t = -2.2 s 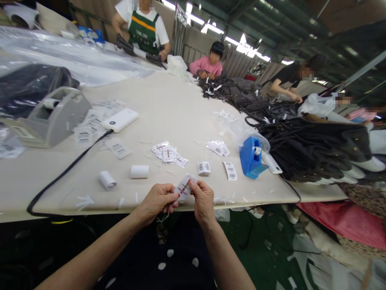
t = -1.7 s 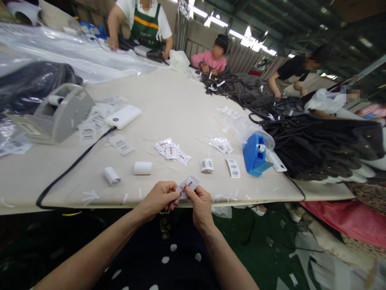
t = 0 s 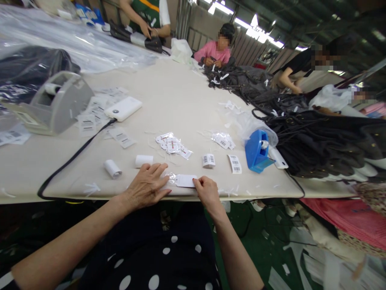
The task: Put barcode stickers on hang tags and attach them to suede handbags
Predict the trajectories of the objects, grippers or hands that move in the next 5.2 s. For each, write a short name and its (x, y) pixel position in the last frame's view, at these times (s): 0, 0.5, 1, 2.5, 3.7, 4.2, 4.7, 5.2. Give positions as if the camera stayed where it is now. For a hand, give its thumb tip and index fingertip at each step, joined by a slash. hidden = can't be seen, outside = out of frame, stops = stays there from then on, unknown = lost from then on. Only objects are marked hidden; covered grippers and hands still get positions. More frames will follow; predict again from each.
curled barcode sticker backing strip: (209, 160) (208, 162) (188, 182) (188, 192) (207, 155) (203, 158) stops
white barcode sticker: hidden hidden hidden hidden (213, 201) (205, 192) (201, 194) (193, 188)
left hand: (169, 187)/(170, 178) (173, 191)/(172, 180) (192, 191)/(188, 190) (192, 198)/(186, 203) (205, 172)/(209, 165) (206, 190)/(198, 193) (202, 191)/(194, 196) (195, 185)/(187, 191)
right hand: (196, 179)/(197, 187) (217, 165)/(214, 162) (200, 190)/(194, 189) (197, 194)/(190, 191) (212, 205)/(226, 194) (208, 198)/(218, 188) (209, 190)/(207, 195) (221, 186)/(220, 191)

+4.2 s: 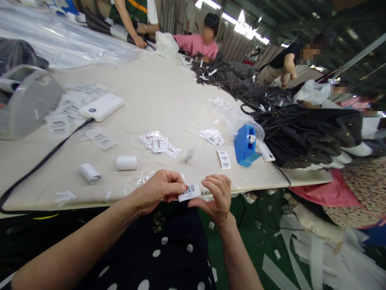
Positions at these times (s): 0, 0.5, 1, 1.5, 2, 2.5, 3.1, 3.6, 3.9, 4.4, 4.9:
white barcode sticker: (189, 191) (186, 193) (178, 187) (177, 188) (179, 191) (183, 182) (182, 186) (177, 179) (178, 180) (178, 189) (180, 179)
left hand: (190, 188)/(182, 192) (186, 191)/(178, 196) (179, 185)/(172, 191) (177, 186)/(171, 192) (180, 188)/(174, 194) (175, 183)/(178, 186) (175, 188)/(176, 194) (171, 185)/(171, 185) (173, 187)/(172, 187) (174, 192)/(173, 196) (169, 188)/(177, 186)
right hand: (194, 197)/(203, 186) (195, 189)/(194, 193) (209, 183)/(209, 188) (210, 185)/(213, 193) (213, 190)/(211, 197) (198, 195)/(195, 193) (184, 195)/(184, 197) (201, 190)/(200, 194) (201, 189)/(199, 198) (194, 192)/(193, 188) (189, 192)/(188, 191)

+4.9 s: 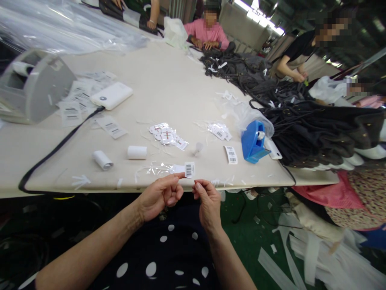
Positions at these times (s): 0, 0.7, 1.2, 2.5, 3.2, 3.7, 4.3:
white barcode sticker: (189, 170) (191, 175) (183, 171) (182, 171) (181, 170) hidden hidden
left hand: (180, 178)/(186, 177) (185, 193)/(186, 179) (175, 181)/(179, 178) stops
right hand: (198, 184)/(196, 182) (194, 180)/(196, 183) (187, 171)/(192, 173) (185, 171)/(189, 172) (186, 173)/(183, 169) (181, 183)/(180, 170) (186, 184)/(185, 173)

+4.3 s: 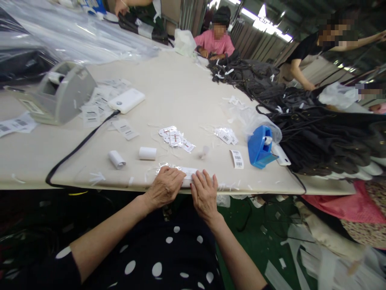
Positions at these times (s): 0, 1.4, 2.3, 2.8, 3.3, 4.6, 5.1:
white hang tag in clear sleeve: (188, 174) (184, 175) (192, 177) (201, 175) hidden hidden hidden
white hang tag in clear sleeve: hidden hidden hidden hidden hidden (173, 127) (188, 168)
white barcode sticker: hidden (187, 176) (195, 177) (204, 175) hidden hidden hidden
left hand: (182, 181)/(187, 177) (180, 179)/(179, 174) (182, 179)/(178, 179) (179, 169)/(176, 173) (174, 167)/(176, 166) (161, 122)/(164, 124) (178, 175)/(186, 160)
right hand: (193, 185)/(192, 175) (195, 178)/(191, 173) (199, 176)/(199, 175) (210, 171)/(212, 171) unknown

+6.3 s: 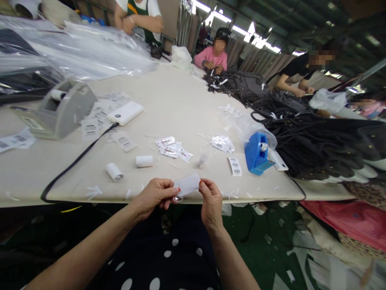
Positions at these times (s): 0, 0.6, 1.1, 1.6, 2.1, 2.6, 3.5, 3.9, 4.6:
curled barcode sticker backing strip: (202, 160) (202, 160) (202, 160) (202, 160) (202, 160) (202, 160) (204, 164) (197, 168) (191, 185)
left hand: (182, 189)/(175, 197) (185, 193)/(180, 200) (183, 187)/(178, 193) (183, 185)/(178, 191) (182, 183)/(176, 189) (170, 178)/(166, 184) (166, 182)/(172, 181) (171, 178)/(177, 171) (186, 189)/(187, 192)
right hand: (202, 185)/(202, 181) (189, 188)/(189, 189) (196, 186)/(195, 189) (191, 184)/(191, 189) (195, 183)/(191, 188) (199, 182)/(195, 187) (210, 167)/(205, 159) (201, 175)/(200, 175) (195, 195)/(197, 180)

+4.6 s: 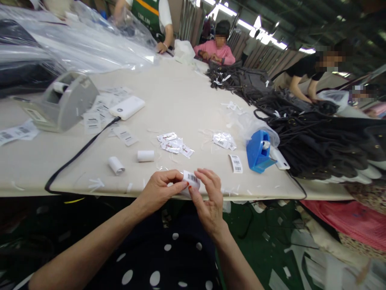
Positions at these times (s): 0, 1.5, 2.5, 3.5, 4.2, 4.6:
curled barcode sticker backing strip: (191, 180) (135, 220) hidden hidden hidden hidden
white barcode sticker: (192, 179) (212, 197) (190, 200) (190, 195) (188, 198) (186, 198)
left hand: (186, 183)/(187, 187) (142, 211)/(143, 215) (182, 199)/(182, 216) (130, 188)/(129, 194) (121, 187)/(118, 193) (120, 188)/(123, 197)
right hand: (195, 189)/(197, 175) (219, 192)/(198, 187) (190, 202)/(203, 187) (193, 201)/(196, 188) (191, 202)/(190, 193) (190, 202)/(188, 193)

